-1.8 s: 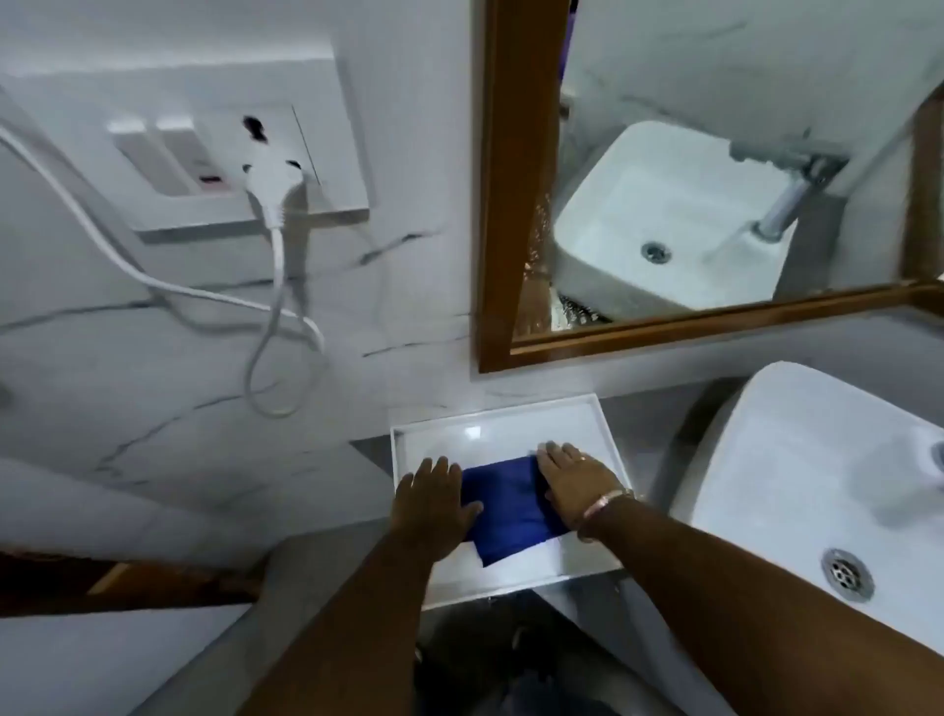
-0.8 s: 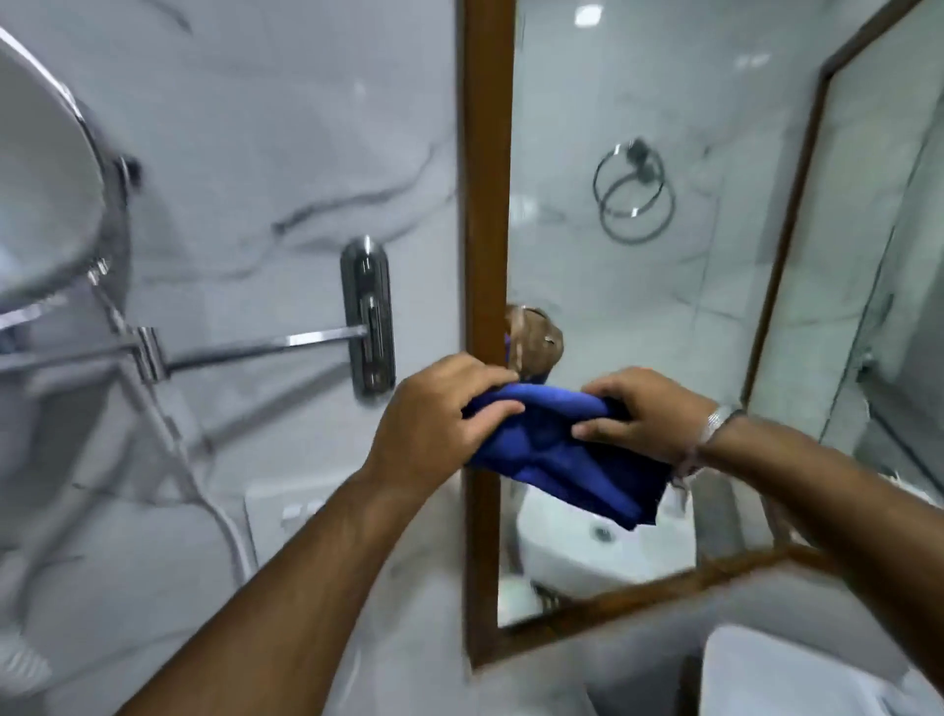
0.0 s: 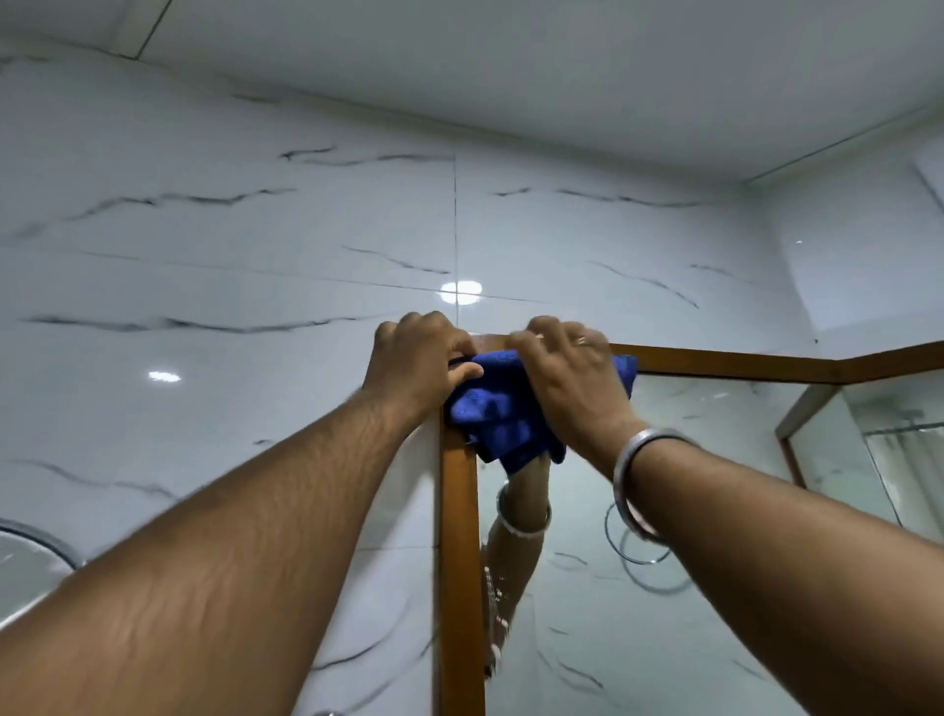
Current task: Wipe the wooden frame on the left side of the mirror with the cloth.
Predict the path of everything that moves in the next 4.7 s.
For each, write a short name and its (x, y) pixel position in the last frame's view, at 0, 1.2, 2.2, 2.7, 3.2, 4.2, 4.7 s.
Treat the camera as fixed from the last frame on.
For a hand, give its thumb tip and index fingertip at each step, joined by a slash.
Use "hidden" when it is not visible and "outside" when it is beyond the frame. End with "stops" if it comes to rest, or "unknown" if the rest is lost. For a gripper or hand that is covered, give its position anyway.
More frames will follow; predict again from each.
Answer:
blue cloth: (516, 404) (493, 484) (481, 414) (483, 407) (498, 603) (485, 525) outside
left hand: (482, 361)/(476, 350) (434, 438)/(431, 385) (425, 495)/(417, 441) (420, 513)/(412, 452) (419, 510)/(413, 441) (421, 592)/(409, 509) (423, 597)/(410, 513)
right hand: (535, 379)/(523, 347) (500, 533)/(499, 455) (483, 436)/(482, 373) (490, 439)/(484, 377) (499, 611)/(491, 550) (487, 553)/(496, 474) outside/(502, 685)

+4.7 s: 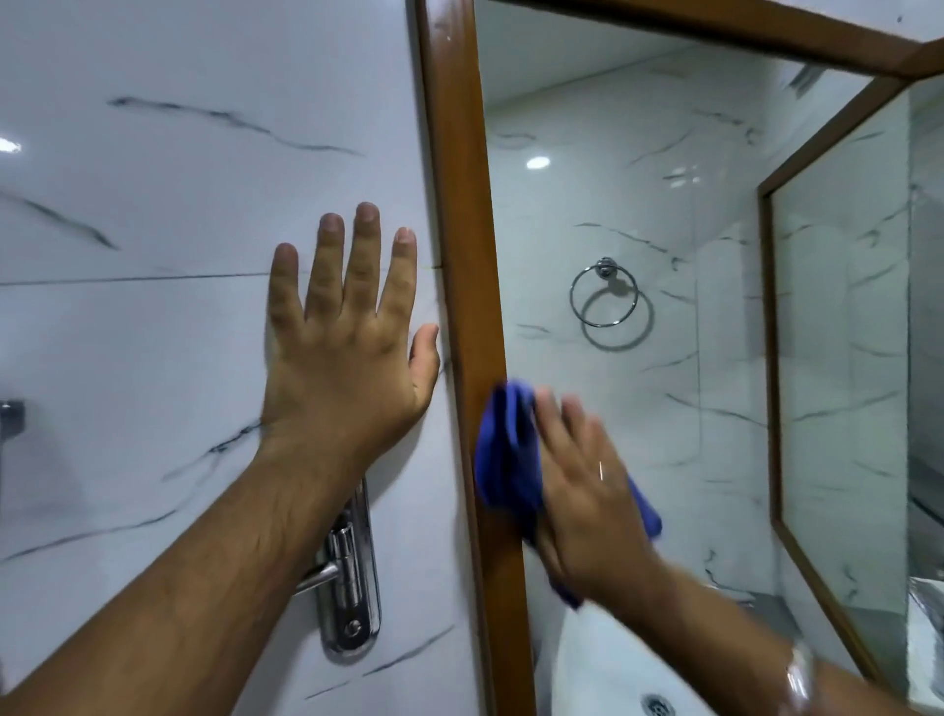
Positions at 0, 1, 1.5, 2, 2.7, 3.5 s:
blue cloth: (524, 472) (546, 655) (512, 368) (521, 425) (517, 382) (526, 504)
left hand: (427, 326)/(396, 225) (457, 620)/(432, 555) stops
right hand: (527, 500)/(528, 404) (547, 713)/(538, 617) (509, 387)/(525, 303) (528, 455)/(550, 370) (516, 412)/(539, 326) (521, 534)/(535, 450)

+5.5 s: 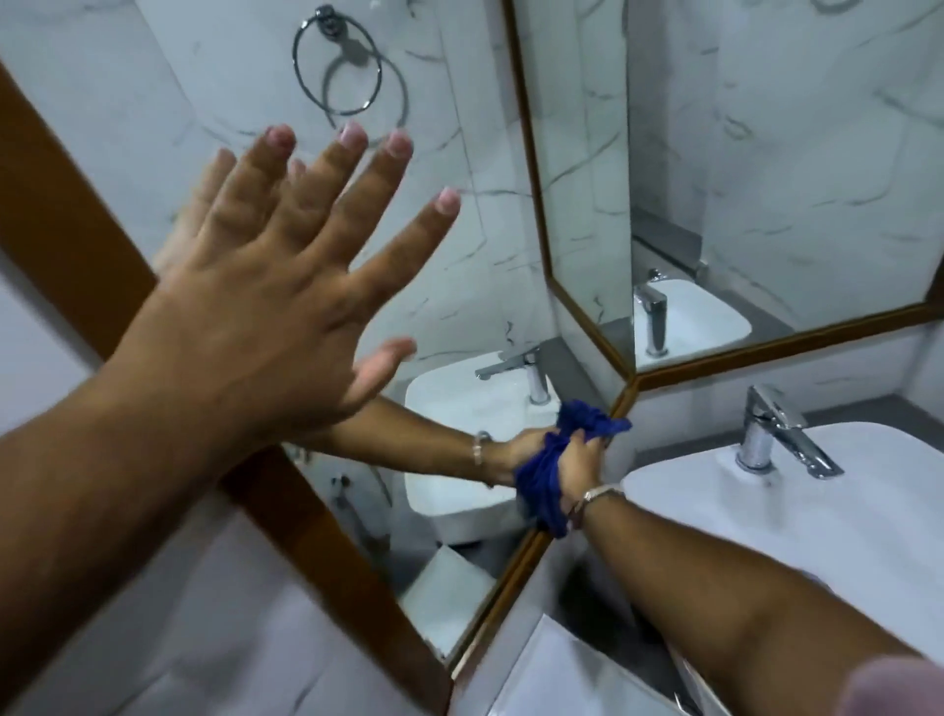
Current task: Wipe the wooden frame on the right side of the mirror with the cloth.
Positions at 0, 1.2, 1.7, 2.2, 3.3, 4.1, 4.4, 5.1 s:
blue cloth: (561, 461) (572, 422) (582, 413) (612, 310) outside outside hidden (369, 444)
left hand: (409, 333)/(444, 178) (417, 312)/(448, 170) (285, 78)/outside (387, 272)/(413, 90) outside unknown
right hand: (578, 434)/(597, 431) (586, 429)/(597, 414) (594, 409)/(616, 389) (628, 310)/(633, 306) outside outside unknown

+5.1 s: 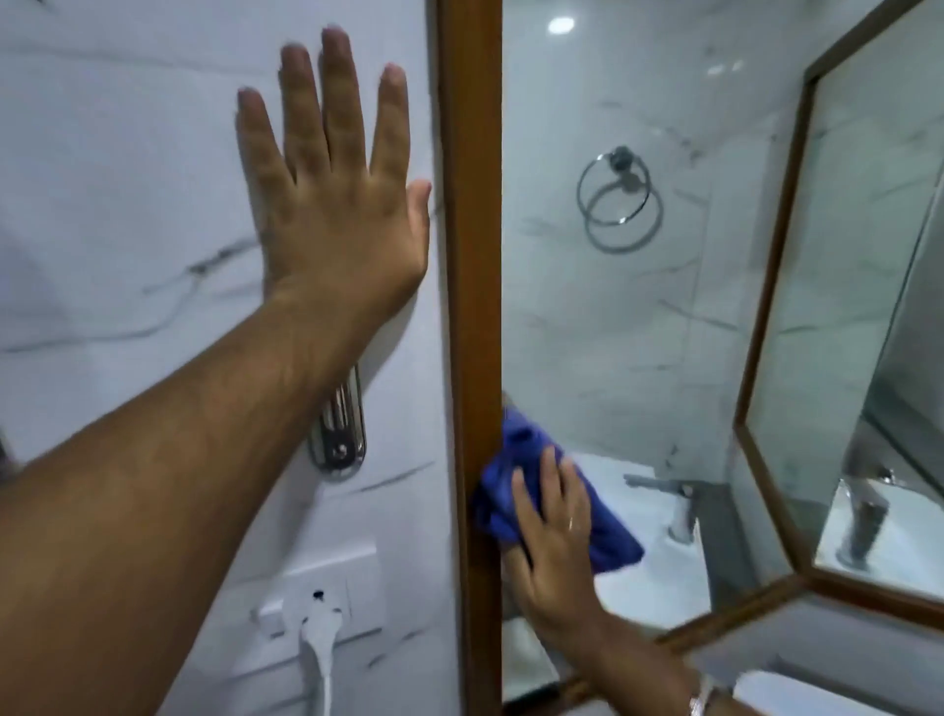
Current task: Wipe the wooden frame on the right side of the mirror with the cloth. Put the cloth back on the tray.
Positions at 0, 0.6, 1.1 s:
blue cloth: (546, 487) (526, 702) outside
left hand: (431, 180)/(388, 54) (475, 429)/(433, 351) outside/(535, 676)
right hand: (499, 528)/(511, 464) outside/(538, 658) outside

